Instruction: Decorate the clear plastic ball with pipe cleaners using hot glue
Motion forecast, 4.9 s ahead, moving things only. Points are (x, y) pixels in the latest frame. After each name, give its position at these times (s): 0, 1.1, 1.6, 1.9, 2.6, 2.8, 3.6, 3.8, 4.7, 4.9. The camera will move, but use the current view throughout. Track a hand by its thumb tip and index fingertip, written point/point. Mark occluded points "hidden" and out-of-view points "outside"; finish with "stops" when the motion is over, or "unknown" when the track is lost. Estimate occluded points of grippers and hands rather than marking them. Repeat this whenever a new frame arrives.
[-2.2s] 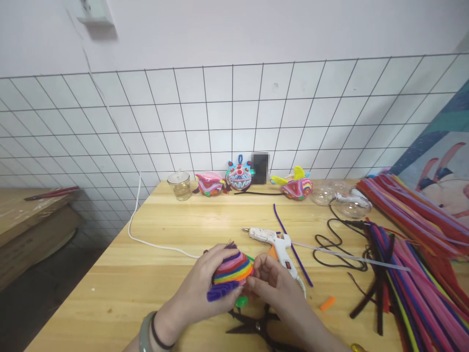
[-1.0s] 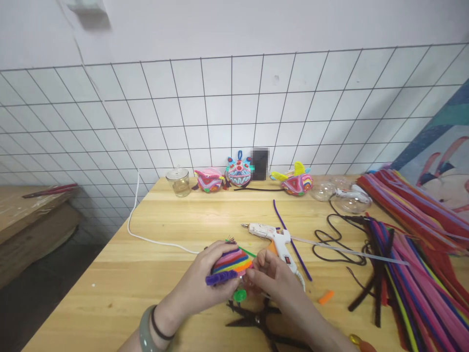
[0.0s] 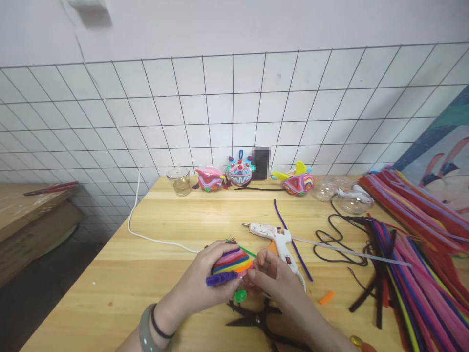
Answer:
plastic ball with rainbow pipe cleaners and purple ears: (234, 268) (235, 268) (235, 268) (235, 268) (235, 268) (238, 271) (239, 275) (254, 258) (238, 268) (237, 267)
left hand: (237, 277)/(241, 249) (238, 277)/(242, 249) (238, 278)/(241, 250) (237, 277)/(241, 250) (238, 276)/(241, 249) (236, 271)/(237, 247) (216, 245)/(236, 238) (209, 244)/(229, 228) (224, 245)/(235, 242) (224, 245)/(235, 238)
right hand: (246, 269)/(262, 270) (246, 269)/(260, 269) (246, 269)/(260, 269) (246, 268)/(260, 268) (249, 264)/(257, 267) (256, 256)/(257, 259) (250, 268)/(237, 253) (264, 243)/(245, 255) (251, 260)/(237, 251) (249, 260)/(236, 249)

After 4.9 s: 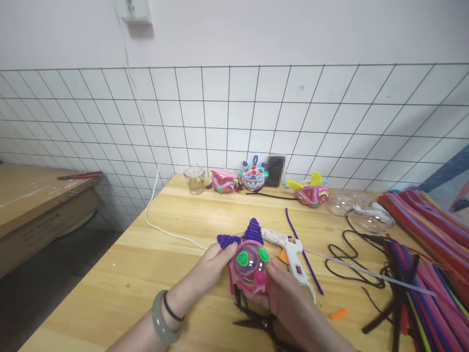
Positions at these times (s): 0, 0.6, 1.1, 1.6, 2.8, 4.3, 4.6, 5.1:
plastic ball with rainbow pipe cleaners and purple ears: (250, 267) (249, 266) (246, 272) (250, 286) (249, 262) (228, 233) (222, 229) (221, 226)
white hot glue gun with orange trigger: (289, 244) (289, 244) (289, 244) (289, 244) (289, 244) (289, 244) (289, 248) (300, 228)
left hand: (239, 244)/(249, 239) (236, 241)/(247, 240) (246, 258)/(254, 249) (252, 272)/(259, 263) (234, 236)/(252, 243) (219, 225)/(226, 219) (213, 220)/(219, 215) (210, 220)/(218, 215)
right hand: (262, 261)/(249, 250) (260, 265)/(250, 250) (265, 264)/(258, 247) (263, 265)/(257, 273) (255, 273)/(264, 242) (296, 250)/(304, 265) (286, 262)/(302, 273) (294, 246)/(301, 247)

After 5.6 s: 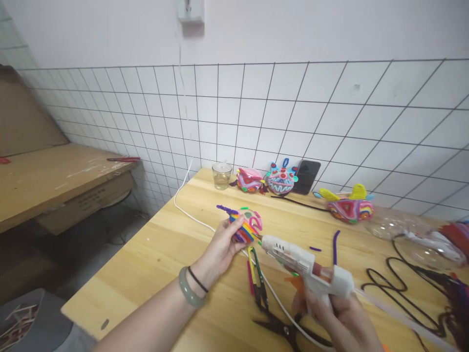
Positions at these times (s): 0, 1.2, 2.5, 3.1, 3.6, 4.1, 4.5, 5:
plastic ball with rainbow pipe cleaners and purple ears: (247, 226) (253, 236) (252, 237) (251, 236) (252, 234) (255, 235) (257, 234) (261, 237)
white hot glue gun with orange trigger: (308, 268) (305, 271) (307, 270) (308, 271) (334, 259) (329, 252) (320, 256) (319, 259)
left hand: (244, 217)/(249, 218) (252, 225)/(254, 223) (254, 226)/(256, 226) (252, 225)/(254, 225) (249, 223)/(252, 222) (254, 226)/(247, 222) (259, 228)/(249, 220) (256, 235)/(250, 219)
right hand: (304, 291)/(300, 305) (299, 288)/(300, 307) (300, 288)/(293, 291) (300, 288)/(294, 296) (322, 272)/(331, 306) (317, 256)/(312, 264) (311, 259)/(326, 284) (319, 265)/(326, 288)

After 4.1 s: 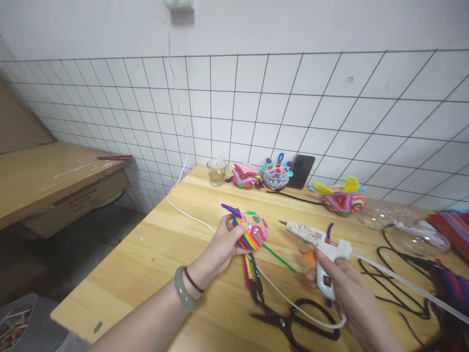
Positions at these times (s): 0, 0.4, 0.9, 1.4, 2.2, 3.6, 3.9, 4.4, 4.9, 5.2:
plastic ball with rainbow pipe cleaners and purple ears: (251, 231) (253, 230) (256, 232) (257, 261) (272, 281) (273, 277) (273, 276) (270, 273) stops
white hot glue gun with orange trigger: (323, 244) (314, 249) (313, 252) (327, 251) stops
left hand: (249, 221)/(243, 218) (254, 224)/(244, 216) (251, 231)/(245, 215) (239, 245)/(262, 243) (259, 277)/(276, 264) (263, 266)/(282, 243) (262, 266)/(281, 242) (264, 264)/(280, 246) (262, 263)/(275, 245) (263, 264)/(275, 247)
right hand: (312, 249)/(307, 257) (306, 252)/(320, 276) (313, 258)/(320, 280) (303, 269)/(298, 263) (297, 332)/(297, 286) (288, 311)/(285, 266) (287, 309)/(284, 265) (278, 303)/(284, 264) (285, 302)/(286, 263) (285, 302)/(285, 263)

